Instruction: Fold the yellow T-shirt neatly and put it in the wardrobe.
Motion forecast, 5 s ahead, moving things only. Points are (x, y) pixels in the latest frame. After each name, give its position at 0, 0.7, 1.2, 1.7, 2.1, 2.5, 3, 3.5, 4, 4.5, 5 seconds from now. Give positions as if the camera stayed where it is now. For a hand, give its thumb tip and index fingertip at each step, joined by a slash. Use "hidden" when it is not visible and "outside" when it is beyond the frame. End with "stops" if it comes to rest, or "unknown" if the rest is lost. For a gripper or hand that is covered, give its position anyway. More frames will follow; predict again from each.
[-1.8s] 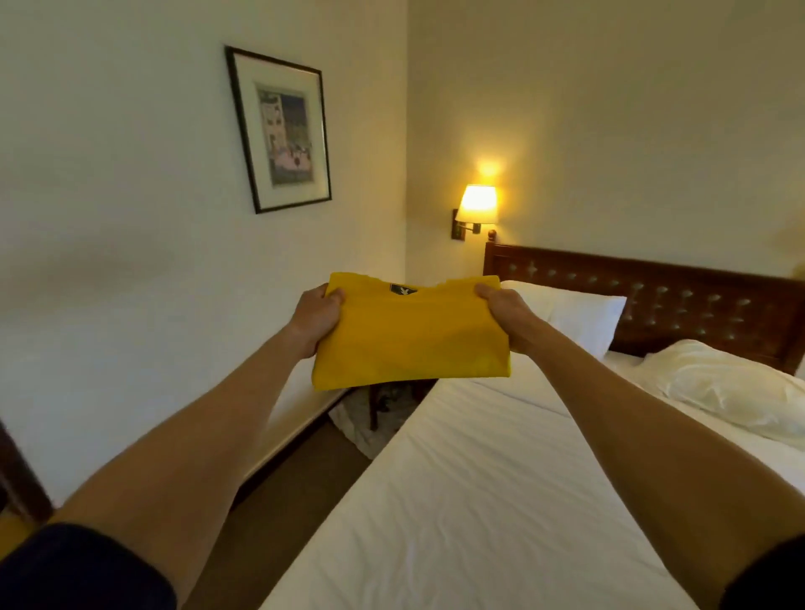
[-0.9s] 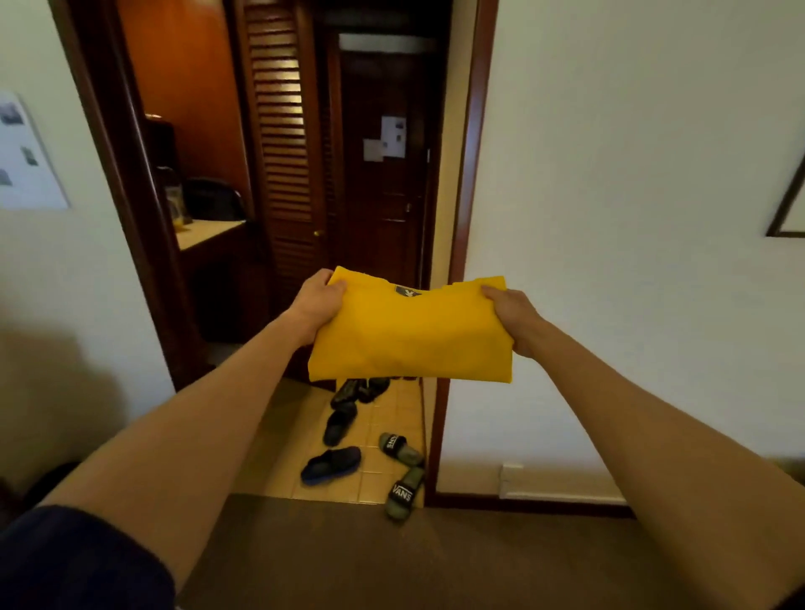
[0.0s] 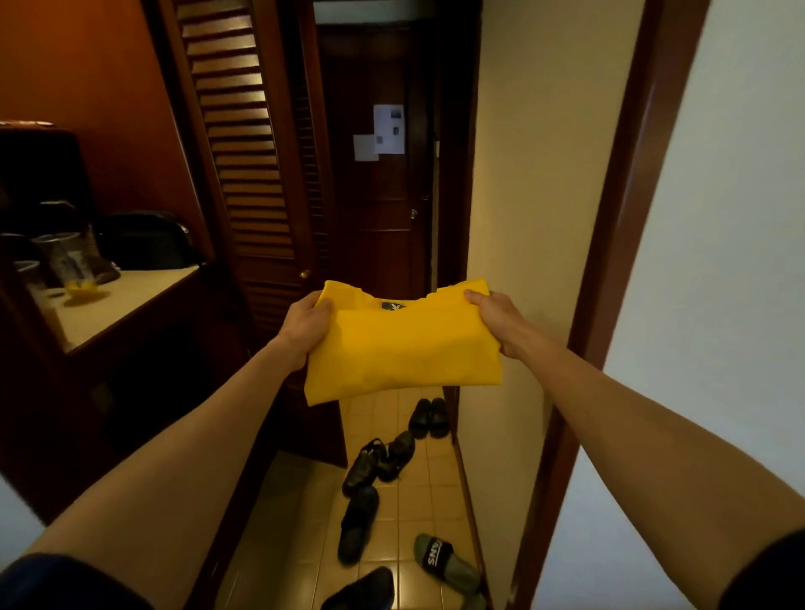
yellow T-shirt: (404, 343) (390, 252) (385, 237) (335, 230) (277, 238) (227, 262) (210, 332) (185, 365) (185, 366) (189, 371) (189, 371)
left hand: (330, 301)/(330, 291) (351, 229)/(348, 227) (353, 220)/(352, 220) (307, 219)/(310, 220) (250, 227)/(244, 229) (202, 251)/(194, 254) (187, 333)/(184, 337) (166, 366)/(163, 378) (177, 377)/(184, 374) (187, 388)/(188, 394) (181, 368)/(167, 374)
right hand: (466, 291)/(469, 297) (423, 222)/(428, 228) (405, 215)/(408, 219) (349, 210)/(348, 214) (287, 218)/(284, 221) (229, 239)/(228, 246) (207, 310)/(206, 320) (188, 346)/(191, 352) (202, 353)/(204, 358) (205, 352)/(205, 357) (190, 359)/(183, 355)

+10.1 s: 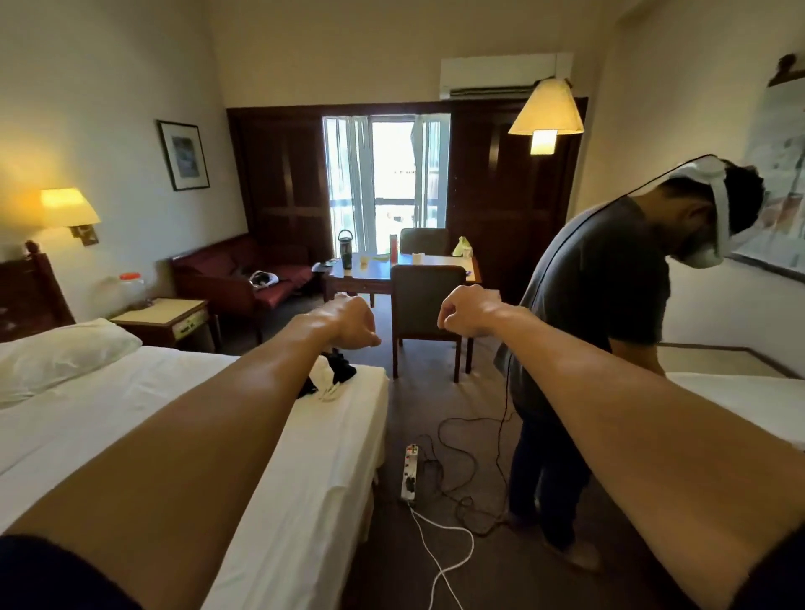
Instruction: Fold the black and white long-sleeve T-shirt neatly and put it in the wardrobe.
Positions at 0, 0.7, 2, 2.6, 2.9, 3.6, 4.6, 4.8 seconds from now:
black and white long-sleeve T-shirt: (322, 376) (322, 376) (289, 376) (274, 290) (256, 267) (205, 269) (195, 268) (197, 262)
left hand: (380, 337)/(371, 336) (347, 275)/(344, 277) (294, 367)/(293, 370) (243, 265)/(243, 267) (210, 204)/(206, 207) (120, 214)/(128, 212) (113, 226)/(87, 206) (76, 199)/(69, 200)
right hand: (447, 319)/(438, 326) (383, 264)/(380, 269) (313, 361)/(312, 363) (261, 262)/(272, 270) (219, 216)/(221, 221) (176, 165)/(176, 176) (170, 181)/(172, 186) (171, 171)/(169, 179)

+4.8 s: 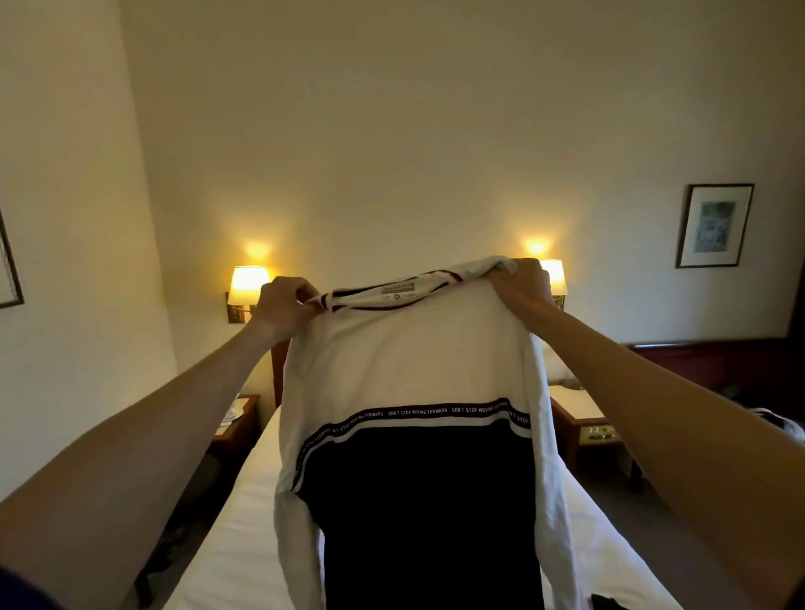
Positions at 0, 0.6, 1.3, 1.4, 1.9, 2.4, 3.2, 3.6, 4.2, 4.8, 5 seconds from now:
black and white long-sleeve T-shirt: (421, 447) (417, 446) (409, 417) (412, 428) (395, 471) (307, 463) outside outside outside outside outside
left hand: (325, 303)/(319, 303) (331, 260)/(333, 273) (323, 260)/(321, 273) (316, 272)/(322, 284) (298, 320)/(299, 324) (247, 310)/(256, 319) outside outside outside outside outside
right hand: (491, 268)/(491, 280) (490, 270)/(501, 293) (499, 248)/(494, 254) (487, 262)/(483, 268) (467, 301)/(468, 311) (392, 315)/(386, 323) outside outside outside outside outside

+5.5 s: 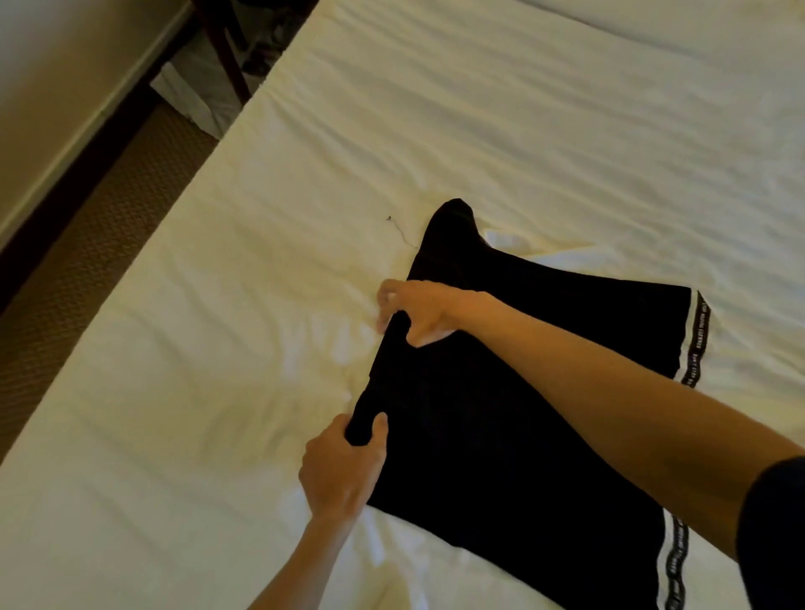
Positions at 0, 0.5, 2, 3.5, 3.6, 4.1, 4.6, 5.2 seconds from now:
black and white long-sleeve T-shirt: (579, 434) (581, 454) (626, 495) (629, 447) (627, 454) (610, 434) (623, 444) (623, 426)
left hand: (377, 416)/(366, 445) (327, 479)/(309, 515) outside (703, 584)/(708, 561) (690, 595)/(692, 562) (487, 566)/(463, 508) (402, 519)/(412, 511) (379, 405)/(358, 444)
right hand: (414, 332)/(383, 329) (388, 405)/(365, 367) outside outside outside (592, 534)/(591, 497) (615, 541)/(601, 510) (610, 505)/(614, 459)

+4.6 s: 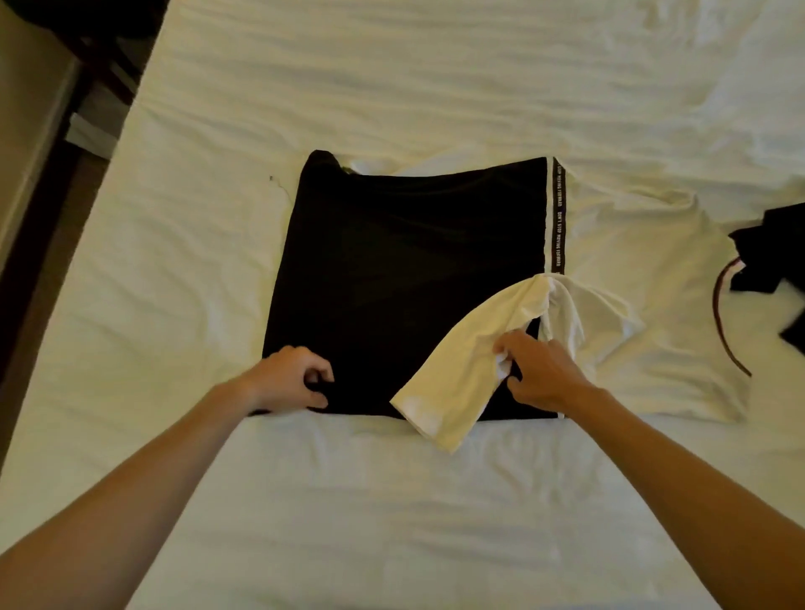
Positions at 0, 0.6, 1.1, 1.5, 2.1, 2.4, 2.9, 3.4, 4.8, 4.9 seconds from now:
black and white long-sleeve T-shirt: (497, 296) (494, 281) (493, 284) (489, 287) (498, 280) (510, 281) (527, 276) (497, 285) (485, 283) (489, 282)
left hand: (326, 405)/(329, 394) (285, 324)/(269, 355) (314, 320)/(295, 312) (433, 320)/(422, 310) (548, 334)/(549, 318) (618, 391)/(638, 372) (636, 389)/(636, 361) (550, 366)/(542, 328) (553, 249)/(551, 230) (556, 249)/(542, 242)
right hand: (514, 377)/(500, 358) (504, 351)/(503, 314) (531, 352)/(520, 311) (595, 303)/(585, 278) (694, 355)/(710, 330) (735, 382)/(728, 383) (702, 373)/(704, 345) (578, 374)/(576, 335) (630, 361)/(653, 331) (627, 361)/(652, 332)

